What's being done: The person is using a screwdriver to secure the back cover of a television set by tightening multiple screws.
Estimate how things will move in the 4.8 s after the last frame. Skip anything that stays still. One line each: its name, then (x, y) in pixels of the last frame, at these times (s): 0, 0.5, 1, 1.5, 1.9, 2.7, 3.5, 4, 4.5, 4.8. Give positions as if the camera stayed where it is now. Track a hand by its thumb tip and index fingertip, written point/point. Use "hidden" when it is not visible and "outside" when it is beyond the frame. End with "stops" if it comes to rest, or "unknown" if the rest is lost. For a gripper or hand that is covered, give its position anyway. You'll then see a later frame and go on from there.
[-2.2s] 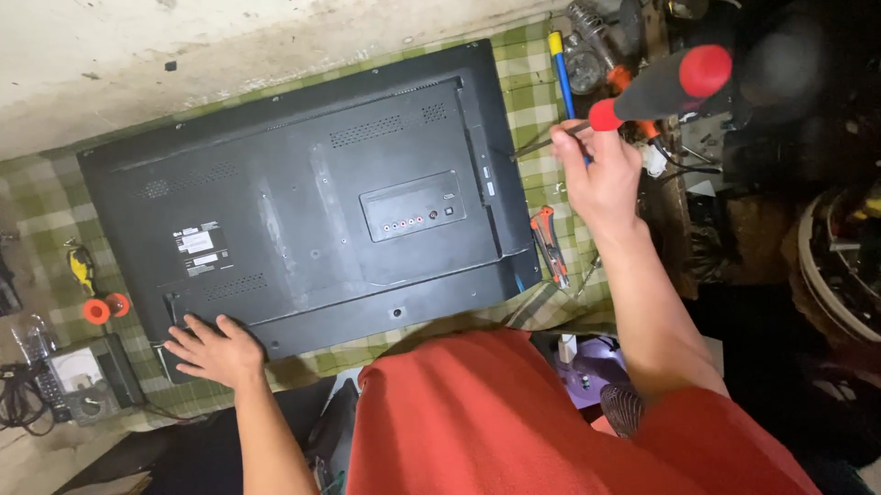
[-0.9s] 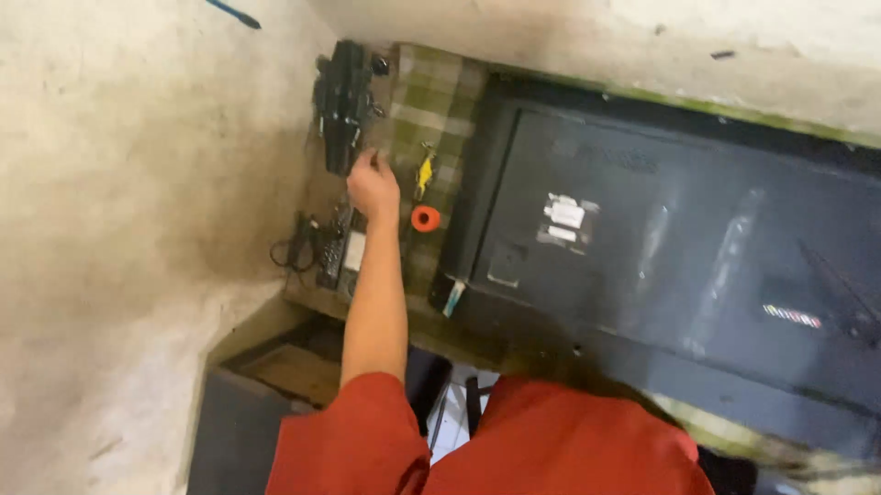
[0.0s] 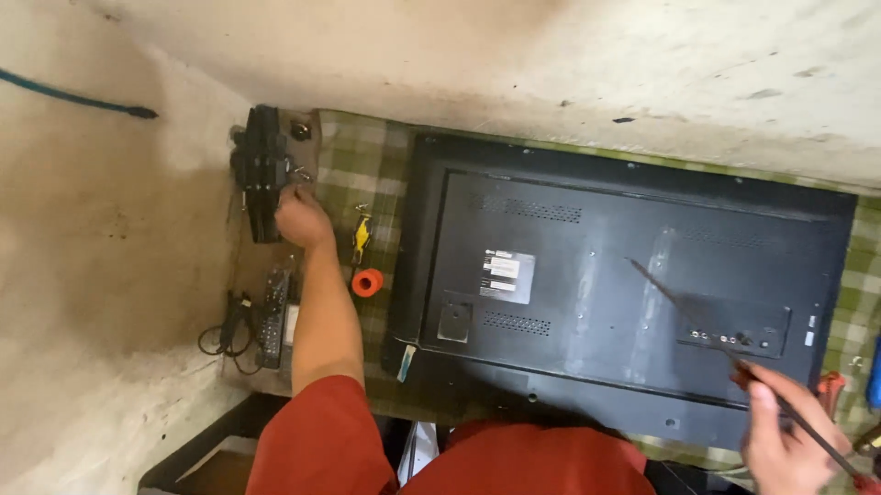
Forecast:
long screwdriver with red and black handle: (778, 400) (816, 464) outside outside (789, 428) (671, 119) (617, 104) (611, 98) (597, 92) (597, 83)
left hand: (298, 190)/(295, 188) (471, 227)/(470, 216) (481, 242)/(484, 232) (494, 240)/(501, 236) (493, 202)/(502, 197) (516, 164)/(511, 149) (513, 168)/(513, 148) (514, 172)/(513, 151) stops
right hand: (761, 381)/(758, 369) (661, 357)/(649, 337) (688, 396)/(675, 374) (695, 358)/(681, 342) (642, 311)/(634, 303) (595, 136)/(596, 142) (565, 133)/(562, 132) (562, 132)/(568, 133) (543, 120)/(564, 126) (551, 119)/(563, 128)

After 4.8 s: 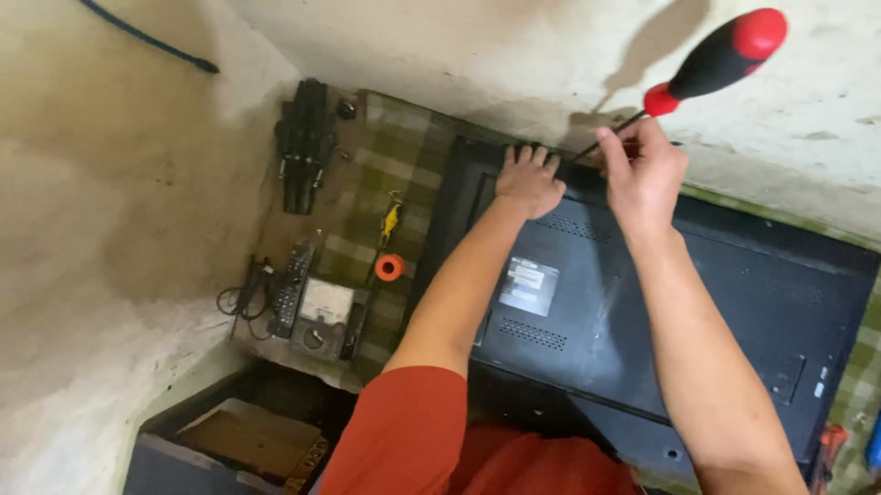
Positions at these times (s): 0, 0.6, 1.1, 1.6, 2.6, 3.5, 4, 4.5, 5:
long screwdriver with red and black handle: (659, 100) (696, 98) (753, 210) (876, 348) outside (790, 348) (585, 83) (556, 60) (543, 62)
left hand: (559, 178)/(556, 160) (513, 166)/(523, 147) (353, 165)/(344, 172) (348, 171)/(343, 166) (537, 259)/(540, 252) (505, 231)/(502, 211) (513, 236)/(503, 224) stops
right hand: (607, 130)/(617, 140) (633, 130)/(627, 133) (664, 184)/(650, 186) (758, 278)/(751, 275) (726, 415)/(725, 391) (646, 276)/(638, 272) (511, 107)/(512, 110) (493, 98)/(509, 114) (489, 98)/(504, 109)

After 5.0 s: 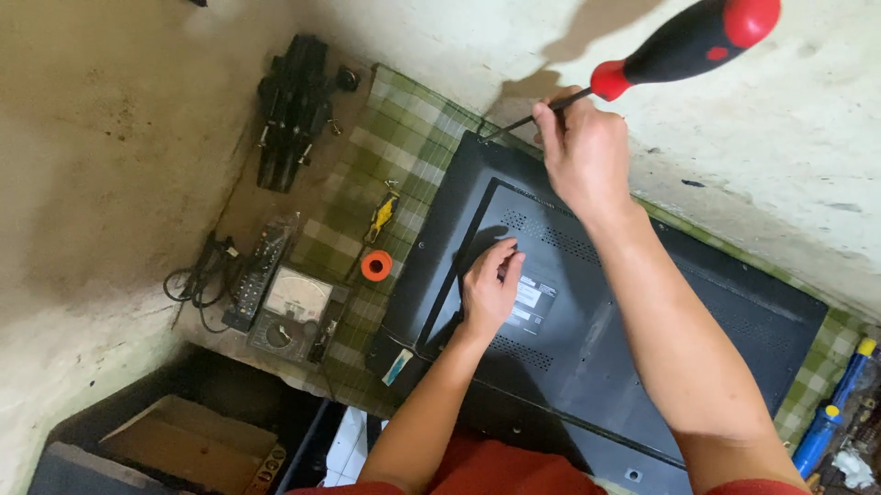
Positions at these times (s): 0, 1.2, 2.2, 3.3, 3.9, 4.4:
long screwdriver with red and black handle: (608, 81) (577, 64) (582, 62) outside outside outside
left hand: (520, 257)/(515, 244) (521, 257)/(516, 247) (531, 264)/(522, 261) (542, 241)/(548, 234) (613, 297)/(617, 292) (639, 364)/(636, 315)
right hand: (539, 108)/(551, 123) (525, 99)/(524, 90) (542, 104)/(539, 115) (735, 454)/(724, 437) (808, 488)/(789, 474) (860, 282)/(846, 282)

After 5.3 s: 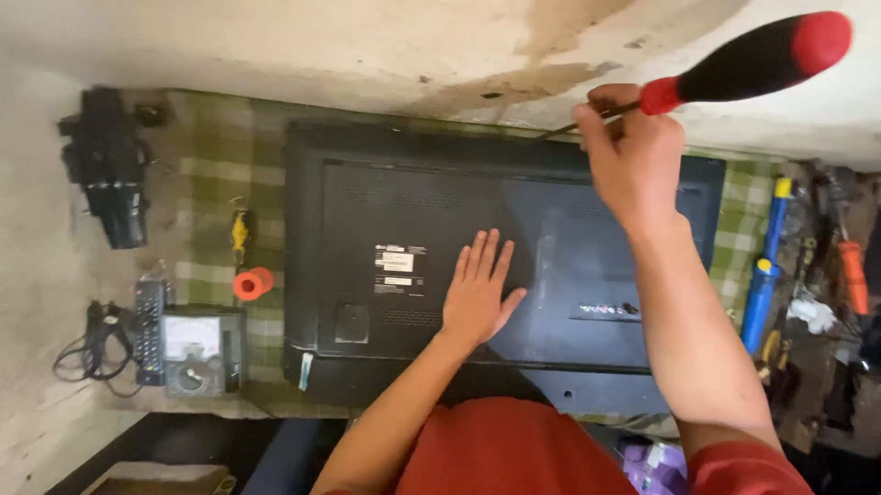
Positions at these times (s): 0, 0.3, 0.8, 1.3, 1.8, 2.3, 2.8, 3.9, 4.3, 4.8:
long screwdriver with red and black handle: (658, 96) (667, 98) (608, 135) (618, 135) (619, 137) (678, 143) (696, 209) outside outside outside
left hand: (525, 290)/(509, 243) (410, 244)/(409, 229) (175, 190)/(165, 192) (170, 183)/(166, 180) (170, 179)/(164, 175) (169, 195)/(167, 193) (296, 255)/(303, 259) (464, 284)/(474, 275) (454, 278)/(466, 274) (455, 276)/(466, 278)
right hand: (587, 110)/(592, 119) (591, 108)/(593, 121) (622, 127)/(624, 121) (635, 134)/(622, 128) (603, 141)/(597, 135) (596, 140)/(597, 134) (607, 181)/(599, 201) (662, 453)/(644, 438) (653, 439)/(637, 427) (648, 443)/(635, 431)

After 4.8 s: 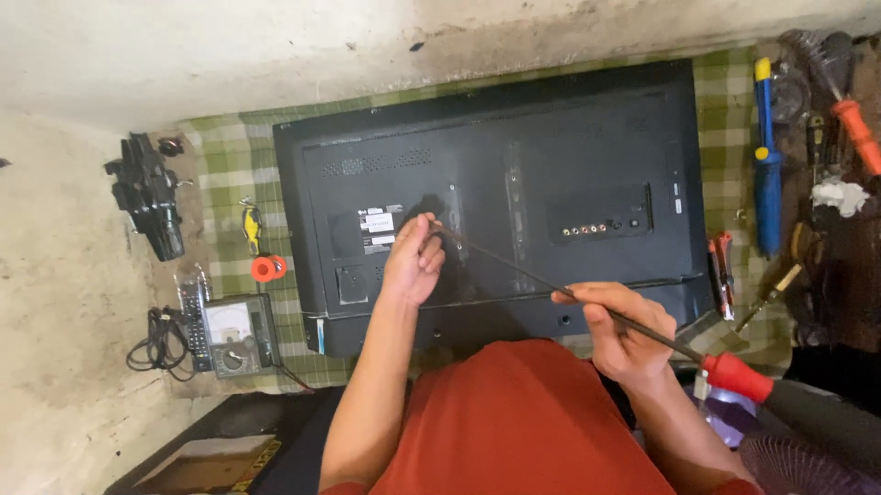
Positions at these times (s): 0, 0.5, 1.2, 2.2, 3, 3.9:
long screwdriver with red and black handle: (724, 371) (736, 364) (779, 23) outside outside (791, 289)
left hand: (422, 216)/(432, 216) (424, 214)/(443, 211) (408, 255)/(397, 236) (409, 235)/(409, 225) (411, 232)/(419, 229) (474, 180)/(480, 179)
right hand: (586, 302)/(576, 296) (589, 297)/(579, 289) (681, 31)/(678, 37) (651, 11)/(630, 9) (641, 10)/(628, 8) (684, 247)/(674, 241)

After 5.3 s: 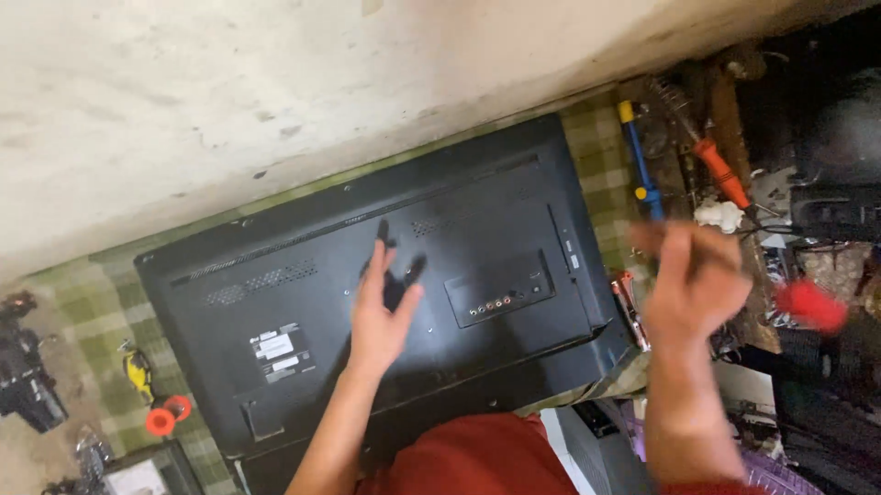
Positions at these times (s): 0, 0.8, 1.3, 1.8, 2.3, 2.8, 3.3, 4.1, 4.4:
long screwdriver with red and black handle: (798, 300) (739, 95) (700, 56) (746, 116) (760, 340) (743, 335) (718, 348) (729, 127) (701, 106)
left hand: (417, 289)/(377, 243) (424, 302)/(390, 256) (425, 304)/(393, 257) (424, 298)/(393, 256) (419, 215)/(437, 211) (403, 216)/(413, 206) (399, 212)/(408, 207) (554, 175)/(525, 130) (557, 168)/(533, 121)
right hand: (683, 221)/(664, 223) (651, 100)/(642, 119) (633, 82)/(645, 102) (647, 112)/(647, 117) (611, 285)/(618, 255) (594, 292)/(597, 255) (577, 297)/(576, 277) (653, 125)/(658, 124) (636, 106)/(639, 107)

